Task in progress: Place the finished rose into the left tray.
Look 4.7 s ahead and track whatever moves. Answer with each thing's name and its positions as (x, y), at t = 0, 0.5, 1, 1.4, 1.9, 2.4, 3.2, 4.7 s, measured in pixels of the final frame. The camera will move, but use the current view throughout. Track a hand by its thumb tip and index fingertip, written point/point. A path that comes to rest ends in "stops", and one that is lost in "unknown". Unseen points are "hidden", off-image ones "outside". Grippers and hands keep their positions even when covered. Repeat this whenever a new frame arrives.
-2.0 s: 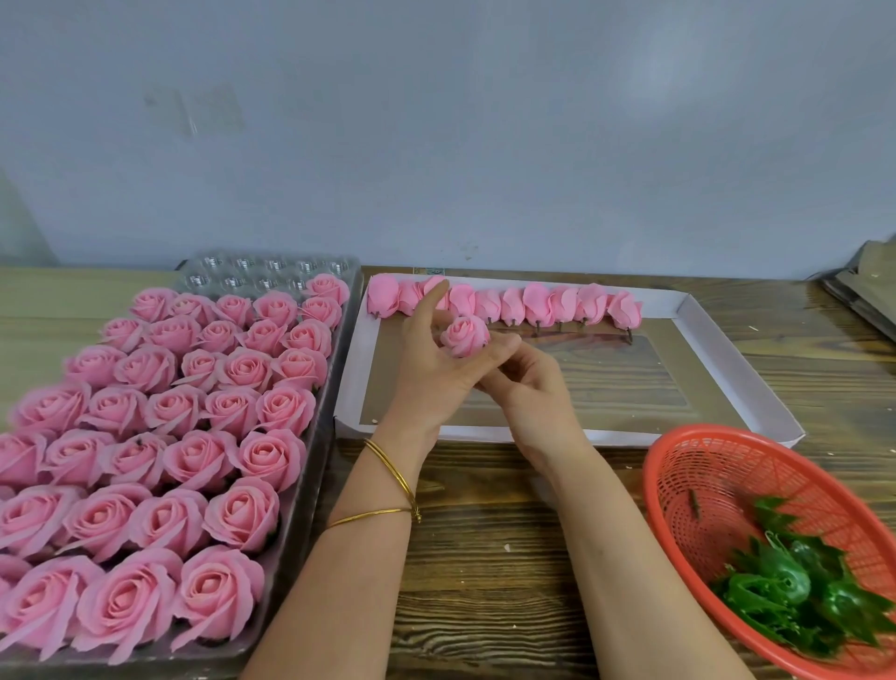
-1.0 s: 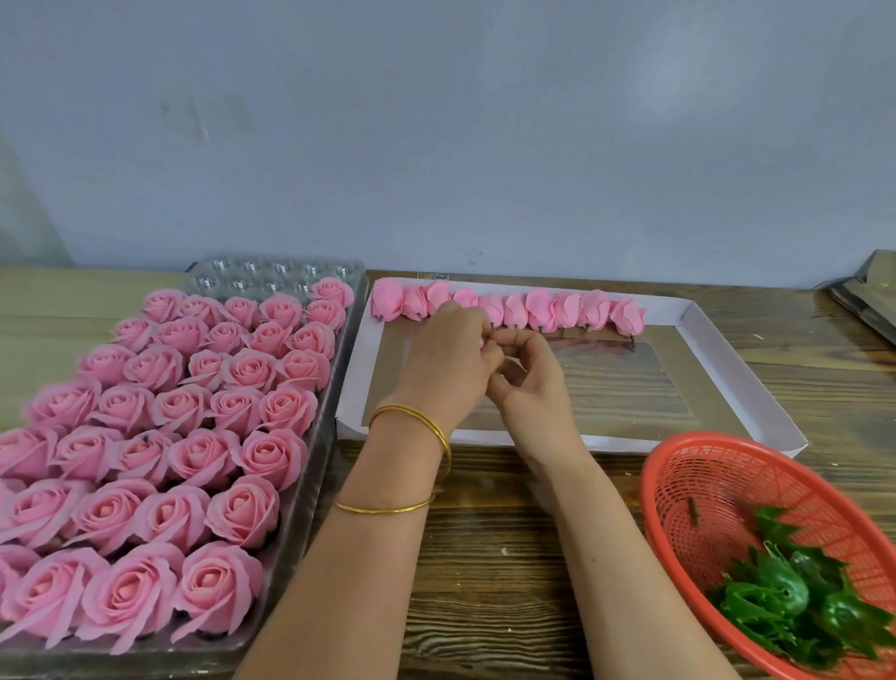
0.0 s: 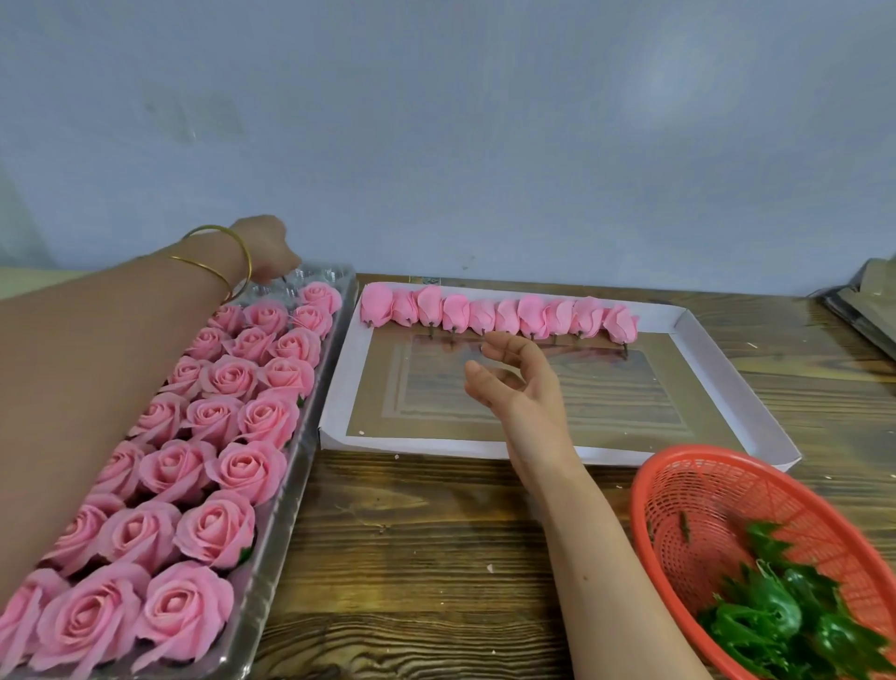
pink rosebud: (620, 324) (620, 324) (620, 324) (620, 324) (620, 324) (620, 324) (620, 324) (652, 273)
left hand: (289, 258)/(275, 276) (283, 299)/(276, 310) (282, 308)/(275, 320) (294, 309)/(282, 305) (321, 229)/(315, 230) (439, 253)/(445, 257) (432, 348)/(437, 338) (427, 342)/(432, 335)
right hand: (463, 366)/(481, 335) (460, 369)/(476, 339) (457, 375)/(468, 348) (457, 375)/(468, 348) (463, 370)/(476, 342) (484, 365)/(498, 336) (700, 242)/(700, 235) (646, 284)/(648, 283)

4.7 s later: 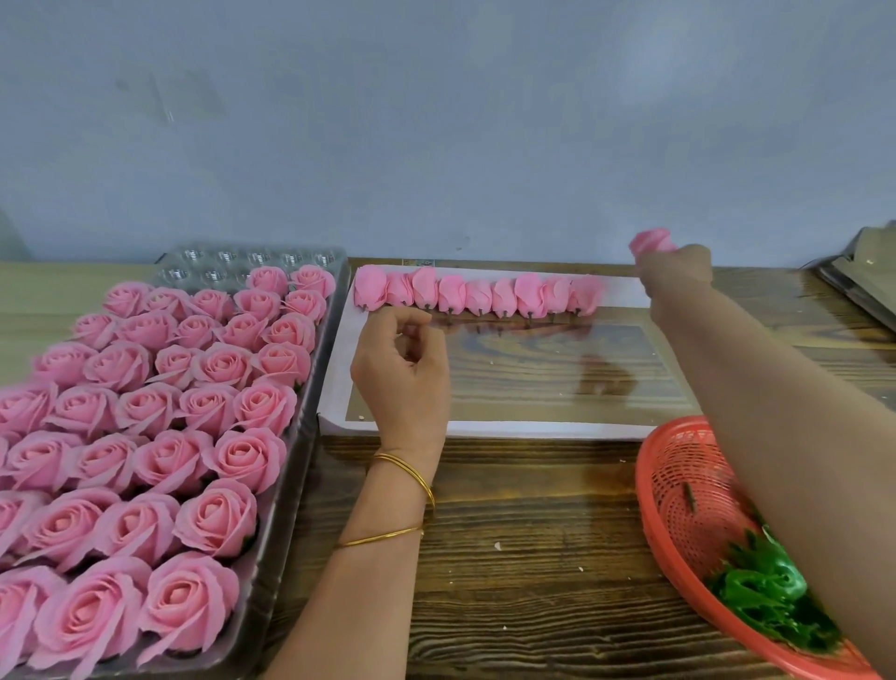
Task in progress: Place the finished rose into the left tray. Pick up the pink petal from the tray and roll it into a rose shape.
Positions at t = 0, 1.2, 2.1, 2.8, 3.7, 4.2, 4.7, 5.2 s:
pink rosebud: (651, 245) (455, 342) (475, 359) (456, 343) (449, 344) (452, 344) (431, 334) (439, 342)
left hand: (425, 322)/(430, 315) (506, 356)/(500, 343) (509, 363)/(512, 365) (500, 342)/(504, 339) (504, 334)/(500, 343) (503, 337)/(503, 339) (468, 309)/(484, 319) (484, 330)/(489, 332)
right hand: (644, 258)/(647, 256) (461, 375)/(478, 337) (477, 346)/(493, 324) (447, 398)/(465, 330) (460, 389)/(467, 332) (455, 385)/(466, 330) (427, 380)/(446, 306) (447, 387)/(452, 316)

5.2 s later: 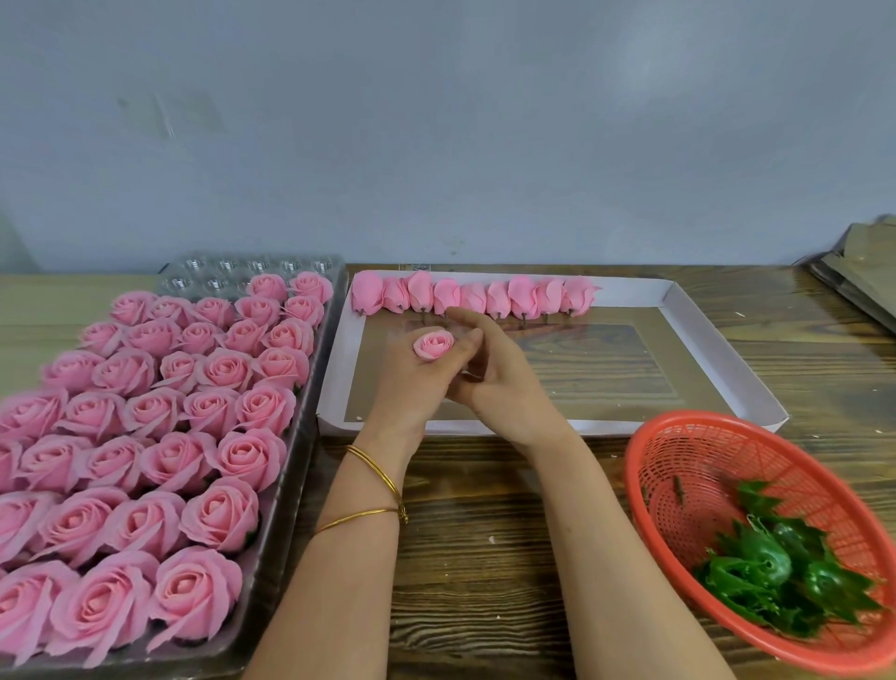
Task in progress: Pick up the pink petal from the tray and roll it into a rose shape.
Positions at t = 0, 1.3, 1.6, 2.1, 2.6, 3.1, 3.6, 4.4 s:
pink rosebud: (433, 344) (442, 348) (448, 359) (445, 350) (445, 345) stops
left hand: (475, 331)/(481, 333) (480, 331)/(476, 349) (493, 341)/(495, 344) (482, 331)/(488, 345) (486, 330)/(475, 327) (486, 333)/(487, 353) (483, 320)/(491, 338) (475, 316)/(480, 330)
right hand: (441, 387)/(445, 318) (468, 339)/(458, 321) (448, 343)/(450, 324) (469, 330)/(453, 326) (439, 393)/(447, 339) (450, 385)/(450, 330) (444, 387)/(452, 336) (438, 382)/(456, 331)

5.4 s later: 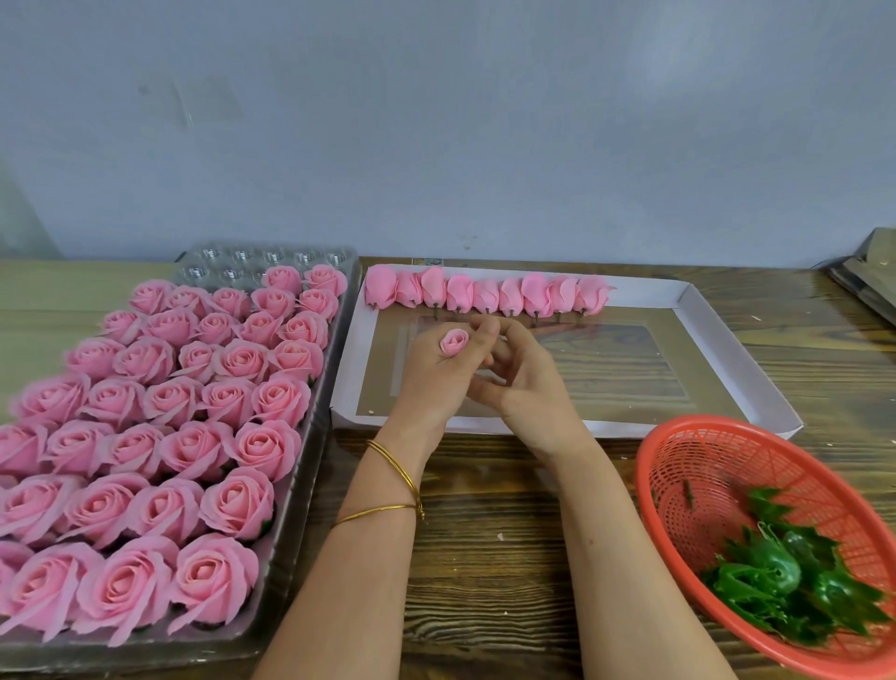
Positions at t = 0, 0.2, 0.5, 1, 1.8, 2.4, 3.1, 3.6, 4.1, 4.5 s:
pink rosebud: (454, 342) (452, 342) (448, 338) (455, 341) (470, 352) (445, 339) stops
left hand: (493, 321)/(494, 349) (492, 318)/(495, 356) (477, 305)/(487, 348) (493, 323)/(500, 337) (508, 333)/(510, 357) (473, 313)/(478, 354) (495, 321)/(502, 335) (477, 309)/(489, 330) (489, 324)/(494, 347) (476, 306)/(488, 350)
right hand: (457, 380)/(463, 327) (462, 381)/(462, 326) (448, 382)/(466, 320) (465, 373)/(475, 320) (463, 348)/(471, 321) (476, 358)/(464, 336) (458, 372)/(470, 320) (454, 384)/(463, 326) (459, 378)/(459, 325) (452, 386)/(465, 323)

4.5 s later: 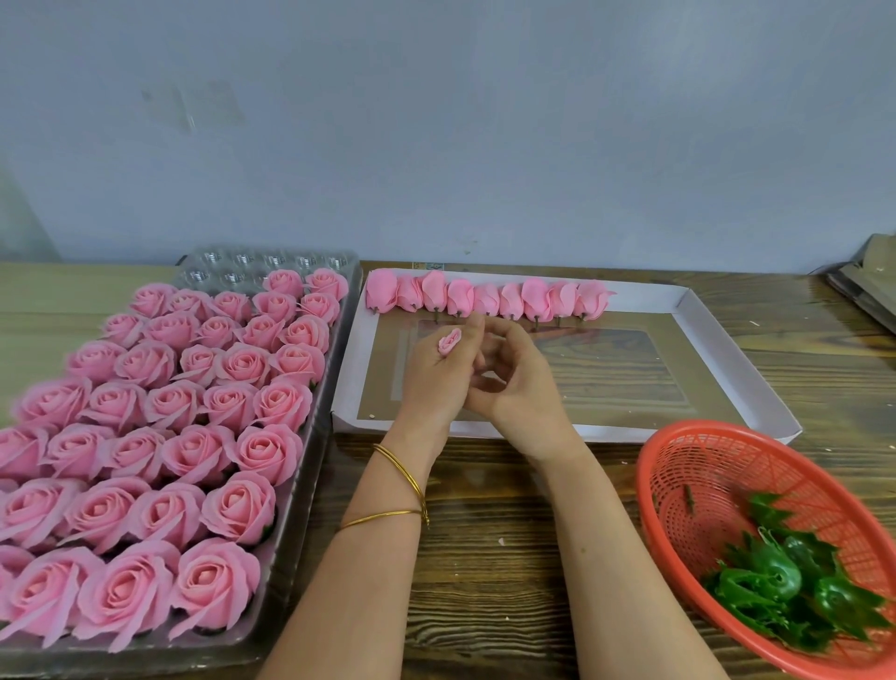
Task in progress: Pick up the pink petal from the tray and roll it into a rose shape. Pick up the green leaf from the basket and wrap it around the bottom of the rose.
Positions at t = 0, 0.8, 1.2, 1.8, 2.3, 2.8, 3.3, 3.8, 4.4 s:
pink rosebud: (449, 341) (454, 344) (455, 341) (462, 344) (473, 356) (474, 357) (473, 351) (472, 350) (459, 341)
red plastic basket: (771, 545) (771, 545) (771, 545) (771, 545) (771, 545) (771, 545) (771, 545) (771, 545) (754, 532)
left hand: (478, 311)/(490, 354) (488, 318)/(492, 354) (490, 318)/(497, 337) (495, 323)/(494, 350) (512, 339)/(519, 355) (514, 336)/(526, 345) (504, 334)/(482, 375) (502, 332)/(484, 371) (485, 318)/(475, 361)
right hand: (454, 391)/(466, 327) (458, 383)/(467, 337) (456, 381)/(471, 333) (494, 341)/(490, 327) (477, 341)/(487, 328) (480, 345)/(482, 337) (570, 328)/(557, 331) (693, 465)/(695, 466) (672, 471)/(667, 449)

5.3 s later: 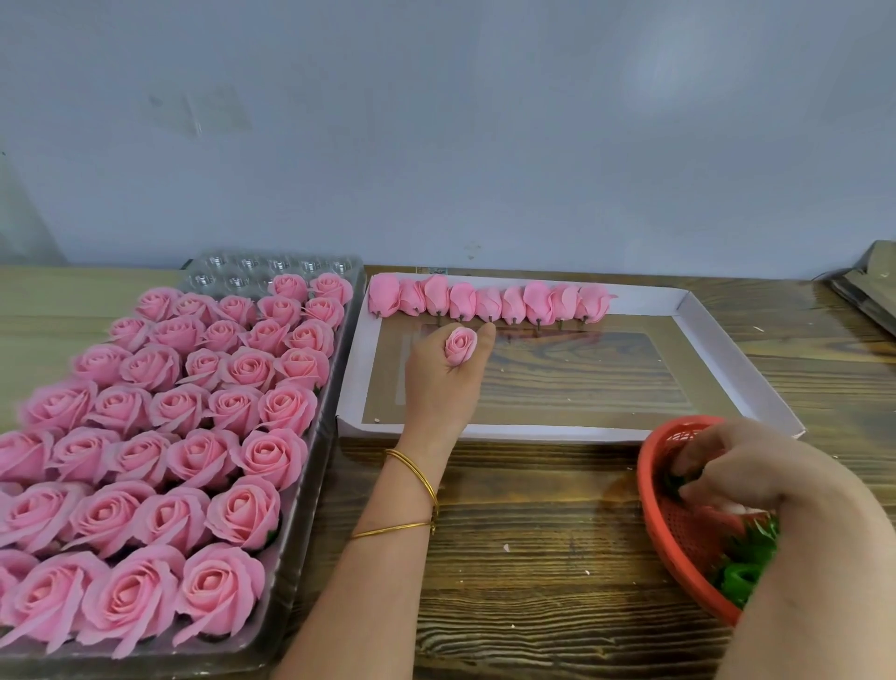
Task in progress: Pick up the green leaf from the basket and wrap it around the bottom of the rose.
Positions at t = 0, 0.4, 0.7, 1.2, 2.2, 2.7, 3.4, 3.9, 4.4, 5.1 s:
pink rosebud: (461, 345) (461, 347) (461, 346) (462, 347) (463, 347) (443, 339) stops
green leaf calyx: (675, 481) (675, 474) (708, 450) (698, 444) (613, 386) (509, 379) (477, 380) (469, 379) stops
red plastic basket: (763, 534) (764, 534) (777, 526) (747, 515) (755, 547) stops
left hand: (483, 323)/(477, 363) (485, 326)/(478, 365) (485, 325)/(480, 366) (487, 327)/(482, 366) (487, 325)/(482, 364) (468, 307)/(475, 350) (469, 313)/(479, 353) (458, 307)/(479, 350) (454, 302)/(477, 346) (463, 304)/(490, 349)
right hand: (692, 506)/(676, 486) (703, 486)/(693, 488) (701, 456)/(701, 454) (690, 447)/(679, 419) (594, 401)/(592, 366) (505, 389)/(504, 351) (465, 394)/(460, 356) (454, 399)/(463, 361) (464, 395)/(469, 360) (473, 392)/(469, 354)

